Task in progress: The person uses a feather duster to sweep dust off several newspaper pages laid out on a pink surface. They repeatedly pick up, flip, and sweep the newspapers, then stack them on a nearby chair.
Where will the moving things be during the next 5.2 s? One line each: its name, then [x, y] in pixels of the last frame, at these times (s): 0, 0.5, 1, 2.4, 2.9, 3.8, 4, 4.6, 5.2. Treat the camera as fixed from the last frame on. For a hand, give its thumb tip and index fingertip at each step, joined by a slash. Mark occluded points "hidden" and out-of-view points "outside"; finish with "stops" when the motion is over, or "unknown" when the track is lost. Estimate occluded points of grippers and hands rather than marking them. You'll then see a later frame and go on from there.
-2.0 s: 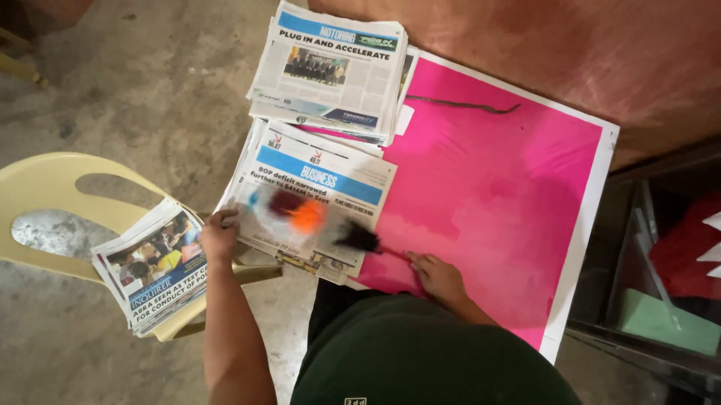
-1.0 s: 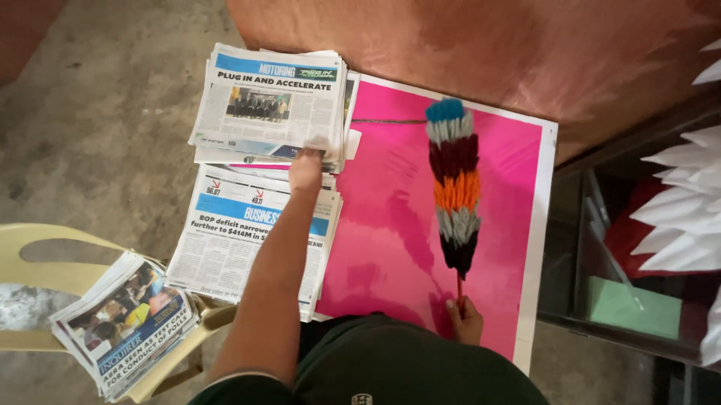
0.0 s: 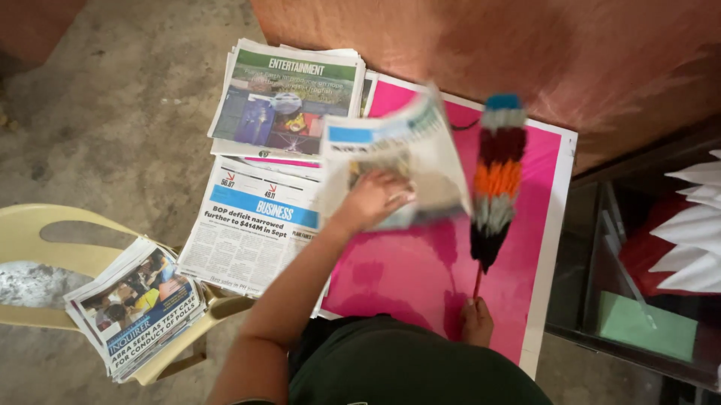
multicolored feather duster: [496, 189] [481, 183] [485, 179] [531, 156] [576, 210] [452, 189] [396, 208] [460, 199] [624, 191]
'Plug In and Accelerate' newspaper section: [392, 166] [431, 214] [429, 214] [424, 211] [453, 227] [470, 206] [466, 207] [472, 205] [503, 175]
left hand: [407, 199]/[409, 186] [409, 252]/[407, 219] [367, 217]/[357, 182] [459, 250]/[455, 226] [362, 232]/[360, 206] [378, 237]/[358, 202] [375, 236]/[361, 218] [389, 196]/[387, 190] [431, 229]/[456, 218]
right hand: [467, 300]/[465, 305] [467, 290]/[469, 286] [466, 285]/[469, 283] [435, 281]/[467, 266] [487, 303]/[500, 313] [463, 304]/[469, 298] [444, 316]/[445, 287] [484, 317]/[483, 300] [545, 303]/[558, 286]

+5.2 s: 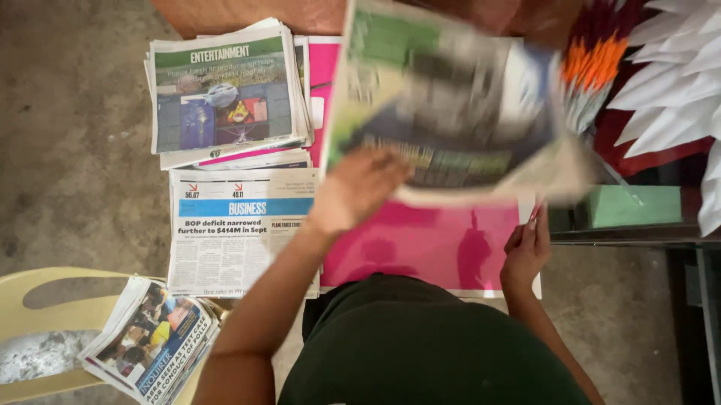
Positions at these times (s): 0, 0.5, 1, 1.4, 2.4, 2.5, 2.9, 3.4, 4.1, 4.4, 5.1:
multicolored feather duster: [584, 84] [406, 200] [405, 129] [529, 111] [538, 126] [535, 126] [534, 129] [538, 126] [545, 128] [547, 110] [360, 187]
'Plug In and Accelerate' newspaper section: [451, 107] [439, 154] [441, 155] [442, 149] [447, 155] [445, 155] [445, 154] [444, 158] [384, 152] stops
left hand: [388, 187]/[407, 169] [383, 261]/[395, 244] [388, 243]/[389, 241] [391, 245]/[388, 241] [400, 239]/[384, 232] [402, 238]/[385, 232] [395, 227]/[390, 230] [401, 227]/[381, 235] [257, 210]/[252, 212] [203, 227]/[217, 212] [390, 244]/[391, 215]
right hand: [530, 222]/[541, 202] [499, 264]/[490, 251] [485, 203]/[480, 184] [529, 213]/[533, 206] [503, 220]/[498, 233] [503, 219]/[497, 234] [504, 219]/[497, 233] [517, 222]/[501, 231] [501, 230]/[518, 229] [510, 221]/[528, 222] [458, 243]/[449, 225]

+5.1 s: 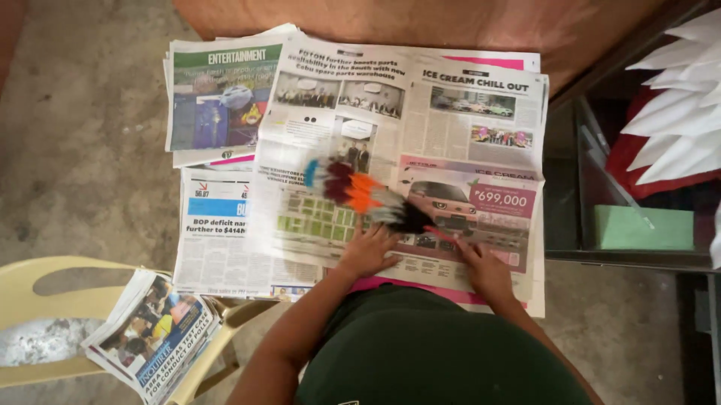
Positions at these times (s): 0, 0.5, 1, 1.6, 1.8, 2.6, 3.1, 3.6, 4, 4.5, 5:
multicolored feather duster: [372, 199] [419, 111] [428, 91] [497, 175] [461, 219] [427, 119] [562, 138] [528, 144] [423, 129] [355, 138] [338, 180]
'Plug In and Accelerate' newspaper section: [400, 163] [399, 162] [403, 161] [405, 154] [407, 153] [409, 154] [406, 152] [412, 158] [379, 166] [350, 186] [340, 145]
left hand: [400, 259]/[402, 229] [403, 262]/[408, 231] [404, 263]/[408, 231] [409, 254]/[413, 221] [412, 251]/[406, 214] [411, 256]/[412, 225] [408, 255]/[409, 226] [416, 259]/[418, 228] [429, 234]/[419, 200] [339, 159]/[303, 135] [289, 189]/[262, 178]
right hand: [469, 261]/[460, 242] [466, 222]/[469, 211] [464, 197]/[466, 173] [523, 291]/[516, 282] [519, 320]/[518, 309] [493, 220]/[484, 196] [544, 242]/[547, 246] [489, 250]/[516, 245] [459, 228]/[463, 214] [420, 239]/[426, 223] [441, 237]/[437, 223]

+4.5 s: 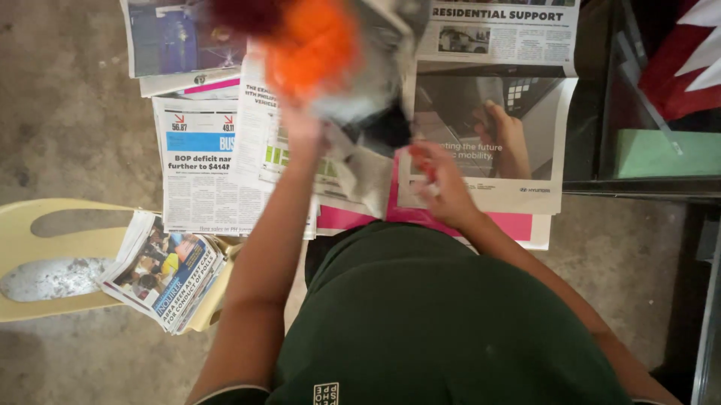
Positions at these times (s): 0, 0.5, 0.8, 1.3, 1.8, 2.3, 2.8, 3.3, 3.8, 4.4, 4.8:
multicolored feather duster: [332, 62] [323, 117] [415, 3] outside [355, 174] [414, 51] [519, 8] [541, 31] [524, 11] [382, 65] [346, 94]
'Plug In and Accelerate' newspaper section: [332, 124] [326, 75] [329, 80] [324, 74] [324, 73] [322, 73] [347, 71] [353, 78] [314, 39] [332, 79] [321, 87]
left hand: [318, 91]/[274, 63] [271, 130]/[241, 119] [268, 133]/[246, 116] [260, 130]/[242, 113] [258, 124]/[235, 109] [274, 92]/[235, 82] [284, 84]/[281, 81] [294, 84]/[290, 70] [286, 120]/[284, 111] [318, 153]/[275, 130] [307, 158]/[301, 131]
right hand: [413, 183]/[420, 165] [439, 179]/[436, 163] [453, 118]/[455, 101] [457, 110]/[456, 92] [483, 204]/[467, 185] [491, 161]/[490, 150] [501, 130]/[490, 117] [522, 171]/[528, 150] [502, 160]/[504, 142] [440, 183]/[439, 164] [434, 182]/[428, 163]

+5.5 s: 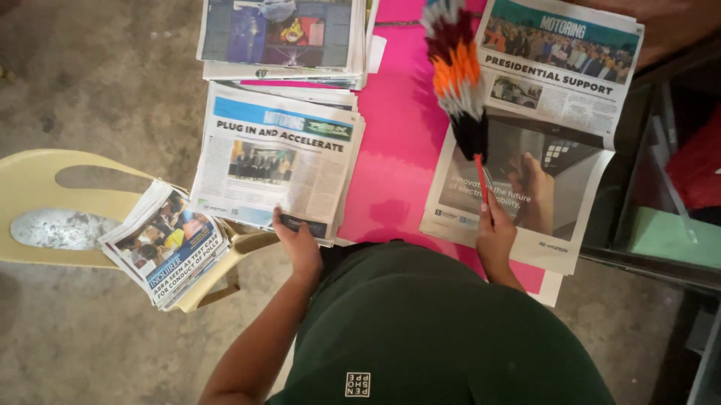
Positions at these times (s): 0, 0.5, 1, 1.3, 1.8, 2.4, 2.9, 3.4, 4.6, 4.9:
multicolored feather duster: [460, 84] [567, 93] [488, 103] [583, 77] [513, 179] [613, 123] [581, 93] [477, 78] [425, 84] [598, 97]
'Plug In and Accelerate' newspaper section: [277, 161] [283, 153] [336, 156] stops
'Presidential Support' newspaper section: [534, 129] [534, 129] [545, 122] [549, 128] [554, 125] [543, 124] [525, 128] [484, 115] [463, 119] [461, 118]
left hand: [306, 225]/[277, 208] [290, 209]/[255, 193] [440, 217]/[448, 181] [436, 214]/[450, 186] [439, 208]/[455, 180] [440, 207]/[453, 179] [464, 193]/[462, 158] [370, 136]/[368, 130] [305, 152]/[310, 153] [302, 149]/[308, 149]
right hand: [485, 205]/[490, 189] [536, 212]/[542, 200] [529, 210]/[527, 207] [557, 208]/[561, 205] [547, 294]/[544, 286] [522, 228]/[550, 232] [505, 211]/[519, 186] [490, 209]/[488, 202] [485, 191]/[482, 179] [562, 210]/[561, 208]

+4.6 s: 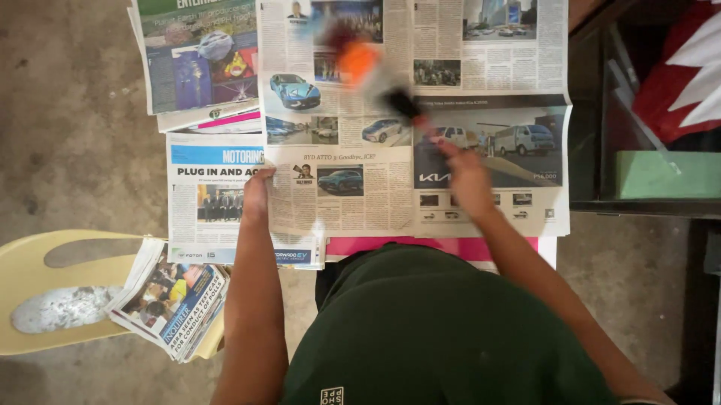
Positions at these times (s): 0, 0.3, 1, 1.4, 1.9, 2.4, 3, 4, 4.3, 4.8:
multicolored feather duster: [370, 74] [544, 46] [578, 78] [545, 76] [376, 84] [352, 82] [467, 47] [357, 54] [395, 103] [365, 144]
'Presidential Support' newspaper section: [411, 101] [409, 101] [408, 104] [408, 102] [360, 153] [334, 142] [321, 108] stops
left hand: [270, 169]/[277, 168] [265, 166]/[273, 165] [265, 160]/[274, 158] [268, 160]/[270, 158] [377, 152]/[378, 130] [358, 128]/[357, 108] [267, 154]/[264, 140] [281, 161]/[272, 140] [267, 149]/[267, 135] [264, 153]/[264, 137]
right hand: [455, 166]/[449, 154] [536, 167]/[535, 165] [533, 200]/[553, 195] [505, 199]/[543, 180] [447, 194]/[443, 172] [402, 211]/[397, 177] [488, 186]/[491, 175] [458, 147]/[453, 132] [476, 199]/[475, 192] [475, 203]/[465, 184]

